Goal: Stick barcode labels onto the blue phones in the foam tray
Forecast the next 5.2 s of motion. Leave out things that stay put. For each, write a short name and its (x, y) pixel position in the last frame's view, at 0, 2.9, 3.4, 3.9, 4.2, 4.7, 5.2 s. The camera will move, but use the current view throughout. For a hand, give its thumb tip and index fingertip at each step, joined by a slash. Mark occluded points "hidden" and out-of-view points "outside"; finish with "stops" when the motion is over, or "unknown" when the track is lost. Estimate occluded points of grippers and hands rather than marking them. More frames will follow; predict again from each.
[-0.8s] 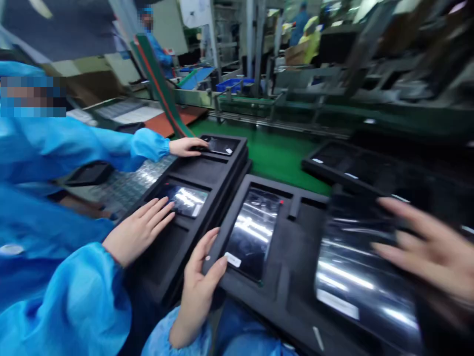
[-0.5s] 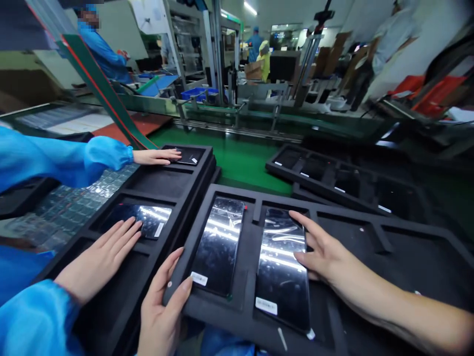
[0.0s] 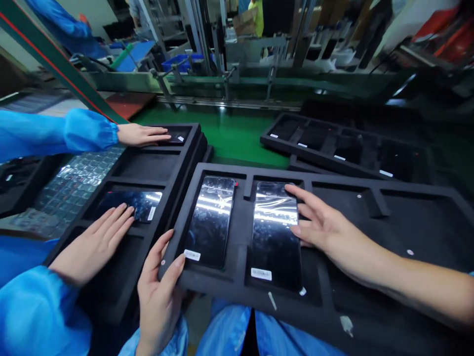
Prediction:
black phone screen with barcode label: (276, 234) (274, 277) stops
black foam tray with four phone screens: (344, 148) (422, 125) (432, 160) (457, 249) (464, 243) (466, 240) (473, 241)
right hand: (288, 227)/(284, 188) outside unknown

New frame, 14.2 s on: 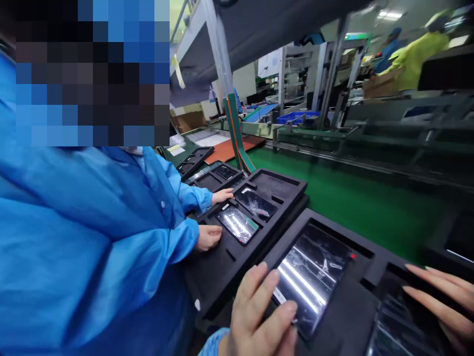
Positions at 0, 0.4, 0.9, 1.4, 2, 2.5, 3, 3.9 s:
black phone screen with barcode label: (238, 223) (238, 223) (238, 223) (238, 223) (263, 240) (251, 259) (267, 256) (241, 306)
left hand: (285, 331)/(293, 307) (319, 316)/(322, 294) (331, 352)/(316, 294) (319, 338)/(317, 307) (213, 272)/(252, 283) (226, 239)/(274, 261) (196, 257)/(221, 246) (202, 264)/(248, 280)

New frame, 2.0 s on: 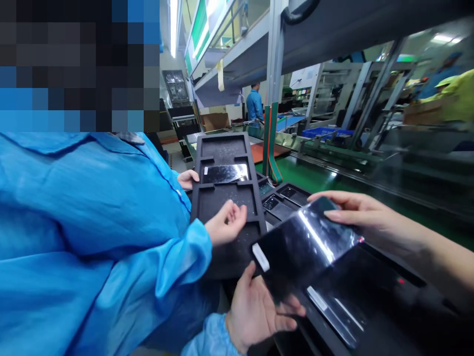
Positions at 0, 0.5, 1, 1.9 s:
black phone screen with barcode label: (307, 247) (288, 263) (295, 264) (272, 306)
left hand: (256, 266)/(293, 285) (277, 238)/(325, 268) (231, 250)/(255, 245) (256, 255)/(297, 280)
right hand: (324, 215)/(306, 201) (316, 212)/(307, 203) (306, 226)/(302, 206) (284, 219)/(290, 227)

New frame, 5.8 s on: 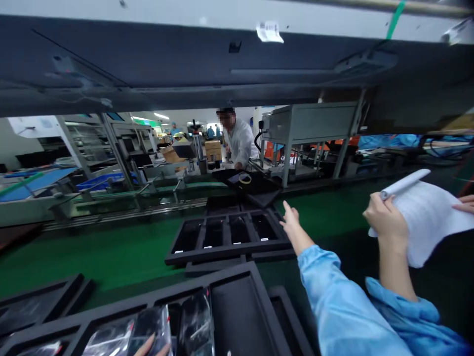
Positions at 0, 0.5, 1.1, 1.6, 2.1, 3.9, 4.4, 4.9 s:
black foam tray with blue phone and screen: (248, 185) (252, 201) (272, 219) (251, 281) (272, 326) (368, 339) (371, 319) (372, 265)
cream label roll: (244, 179) (248, 197) (266, 205) (242, 257) (273, 303) (380, 321) (384, 302) (391, 260)

